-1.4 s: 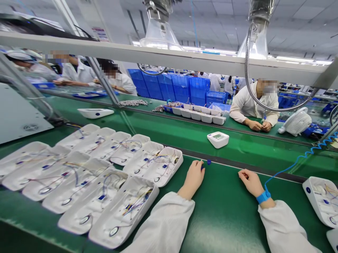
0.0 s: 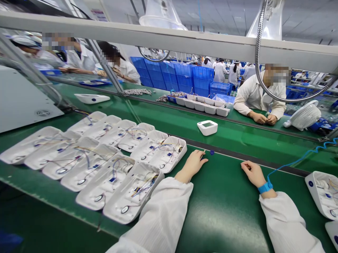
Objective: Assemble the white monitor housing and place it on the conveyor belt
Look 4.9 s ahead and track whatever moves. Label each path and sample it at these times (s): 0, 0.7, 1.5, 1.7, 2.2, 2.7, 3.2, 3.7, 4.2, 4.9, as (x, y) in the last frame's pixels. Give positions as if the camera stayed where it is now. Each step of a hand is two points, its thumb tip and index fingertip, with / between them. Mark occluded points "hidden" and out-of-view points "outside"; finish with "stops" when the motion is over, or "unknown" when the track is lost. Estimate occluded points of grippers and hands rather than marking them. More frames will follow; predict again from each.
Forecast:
small round blue plastic cap: (212, 153) (212, 153) (210, 149) (210, 151) (211, 151) (211, 151) (211, 151) (211, 150) (210, 151) (204, 151)
left hand: (205, 159)/(205, 155) (204, 158)/(205, 156) (214, 152)/(214, 148) (214, 153)/(215, 150) (214, 154)/(214, 149) (214, 154)/(214, 150) (213, 151)/(214, 148) (214, 152)/(214, 147) (213, 153)/(214, 150) (207, 151)/(208, 148)

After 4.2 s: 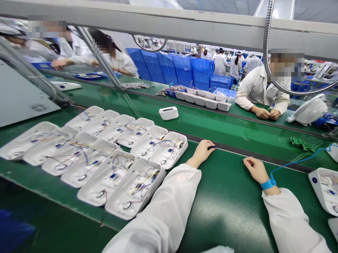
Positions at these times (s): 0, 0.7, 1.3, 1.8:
left hand: (214, 148)/(215, 146) (208, 146)/(210, 144) (206, 146)/(207, 144) (214, 147)/(216, 144)

